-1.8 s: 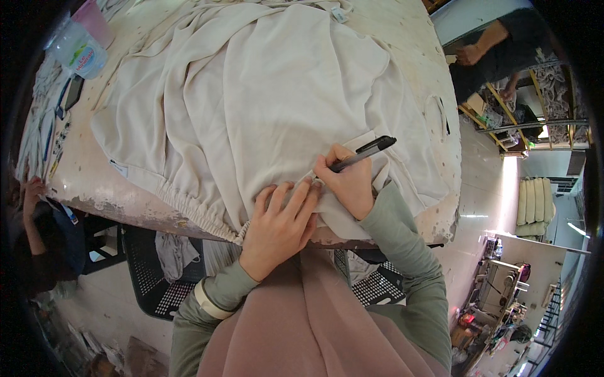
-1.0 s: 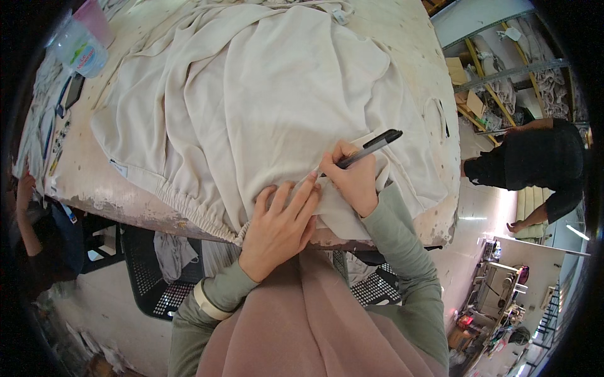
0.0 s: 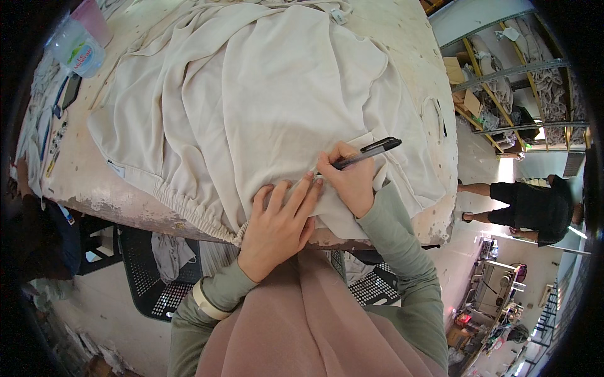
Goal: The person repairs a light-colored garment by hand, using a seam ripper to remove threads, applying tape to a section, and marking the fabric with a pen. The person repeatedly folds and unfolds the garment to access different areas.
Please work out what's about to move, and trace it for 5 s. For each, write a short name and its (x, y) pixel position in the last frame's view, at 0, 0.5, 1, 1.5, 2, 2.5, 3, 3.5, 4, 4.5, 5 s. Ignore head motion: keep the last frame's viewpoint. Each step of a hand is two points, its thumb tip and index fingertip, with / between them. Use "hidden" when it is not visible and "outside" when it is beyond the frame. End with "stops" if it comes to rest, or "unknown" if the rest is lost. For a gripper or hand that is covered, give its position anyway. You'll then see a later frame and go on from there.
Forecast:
black pen: (362, 156) (363, 154) (365, 153) (367, 153) (370, 142) (370, 147) (371, 145) (377, 148) (372, 144) (374, 144) (392, 127)
right hand: (322, 154)/(332, 167) (322, 154)/(336, 166) (324, 152)/(336, 165) (326, 151)/(339, 164) (332, 144)/(342, 159) (329, 145)/(340, 159) (333, 144)/(341, 157) (334, 142)/(343, 157) (336, 140)/(345, 156) (335, 142)/(345, 152) (375, 119)/(376, 112)

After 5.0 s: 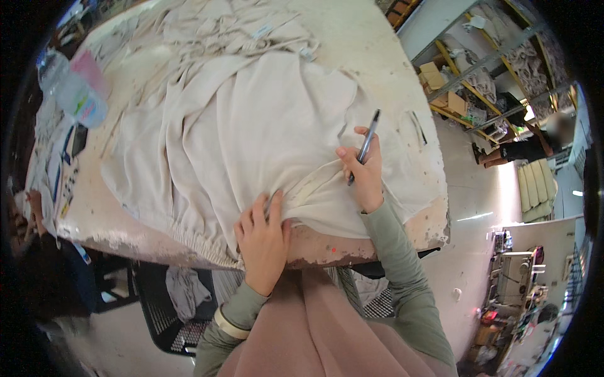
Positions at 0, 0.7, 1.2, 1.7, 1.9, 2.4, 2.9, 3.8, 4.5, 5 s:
black pen: (364, 148) (404, 138) (389, 139) (389, 139) (389, 139) (429, 123) (413, 123) stops
cream garment with elastic waistband: (260, 156) (231, 176) (317, 246) (440, 285) hidden hidden hidden hidden hidden hidden
cream garment with elastic waistband: hidden hidden hidden hidden hidden hidden hidden (231, 129) (190, 135) (227, 146)
crumpled cream garment: hidden hidden hidden hidden hidden hidden hidden (398, 243) outside (275, 22)
left hand: (284, 223)/(276, 192) (193, 175)/(166, 149) (301, 257)/(317, 203) (258, 99)/(261, 88) (258, 82)/(261, 73) (273, 45)/(264, 23) (266, 62)/(268, 41) (199, 118)/(203, 94) (130, 92)/(154, 67) (232, 187)/(227, 159)
right hand: (350, 144)/(352, 137) (389, 128)/(390, 139) (310, 290)/(295, 229) (451, 269)/(461, 262) (430, 202)/(435, 186) (423, 133)/(429, 133) (394, 127)/(415, 113) (445, 192)/(443, 184) (322, 15)/(324, 6) (322, 155)/(329, 116)

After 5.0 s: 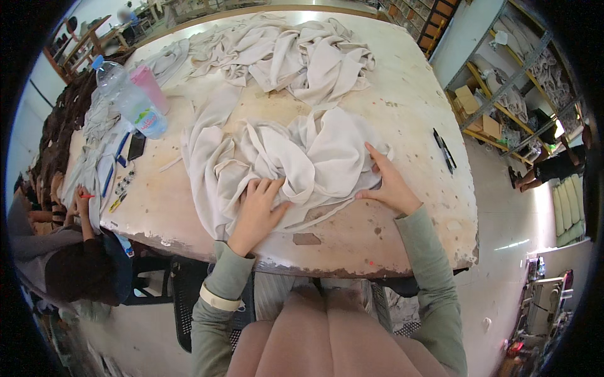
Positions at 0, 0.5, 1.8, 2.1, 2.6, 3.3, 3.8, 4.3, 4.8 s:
cream garment with elastic waistband: (283, 168) (293, 167) (315, 208) (328, 237) (267, 102) (274, 173) (297, 189) (319, 201) (339, 197)
left hand: (286, 203)/(283, 179) (371, 196)/(372, 172) (207, 203)/(213, 196) (269, 222)/(277, 213) (94, 163)/(107, 153) (176, 249)/(177, 247) (172, 266)/(173, 263) (143, 258)/(144, 253) (139, 254)/(131, 242)
right hand: (365, 180)/(371, 145) (400, 174)/(411, 154) (425, 236)/(431, 213) (398, 263)/(384, 247) (483, 161)/(485, 137) (459, 230)/(456, 214) (468, 235)/(470, 220) (450, 259)/(449, 246) (450, 259)/(455, 244)

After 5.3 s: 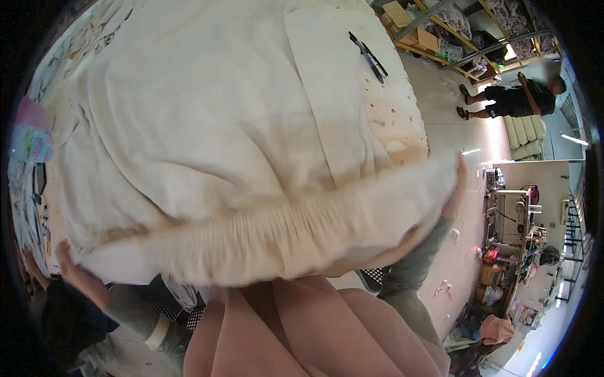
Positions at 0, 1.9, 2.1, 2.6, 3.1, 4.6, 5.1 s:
cream garment with elastic waistband: (231, 151) (77, 79) (77, 89) (118, 108) (132, 115) (149, 108) (146, 109)
right hand: (453, 161)/(443, 161) (494, 7)/(488, 0) (481, 156)/(470, 159) (142, 189)/(112, 174) (156, 190)/(140, 180) (295, 28)/(290, 23) (279, 34)/(273, 28)

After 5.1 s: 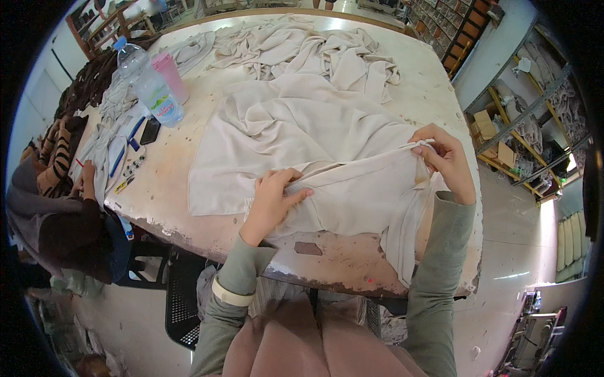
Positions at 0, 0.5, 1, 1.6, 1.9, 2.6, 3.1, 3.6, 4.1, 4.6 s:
cream garment with elastic waistband: (307, 156) (321, 149) (330, 167) (323, 171) (322, 172) (311, 161) (305, 180) (294, 192) (289, 188) (302, 187)
left hand: (309, 195)/(299, 179) (316, 198)/(310, 178) (192, 181)/(195, 178) (159, 161)/(164, 165) (159, 170)/(164, 172) (293, 190)/(295, 187) (115, 215)/(106, 188) (217, 216)/(222, 220) (217, 226)/(222, 230) (192, 216)/(195, 219)
right hand: (416, 151)/(413, 145) (339, 191)/(335, 180) (427, 209)/(426, 217) (463, 192)/(459, 204) (461, 197)/(453, 208) (294, 227)/(292, 209) (429, 215)/(426, 208) (425, 195)/(426, 181) (273, 233)/(264, 213) (387, 213)/(386, 213)

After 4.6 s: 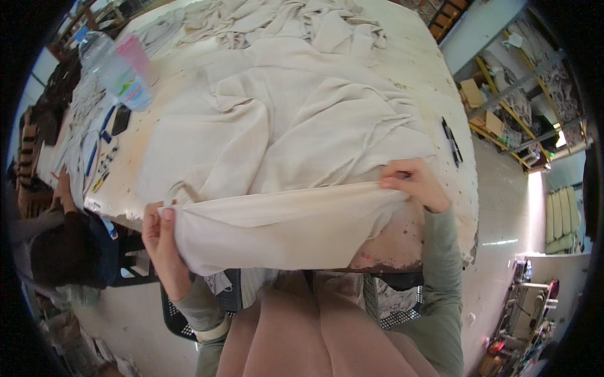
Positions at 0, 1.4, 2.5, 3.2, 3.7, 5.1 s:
cream garment with elastic waistband: (288, 160) (293, 153) (301, 143) (300, 146) (304, 148) (256, 157)
left hand: (169, 207)/(173, 209) (139, 213)/(144, 208) (343, 228)/(349, 210) (330, 212)/(337, 211) (334, 218)/(336, 215) (272, 321)/(278, 310)
right hand: (383, 183)/(381, 183) (413, 163)/(410, 154) (356, 235)/(361, 217) (347, 224)/(335, 230) (340, 229)/(345, 218) (199, 159)/(207, 141)

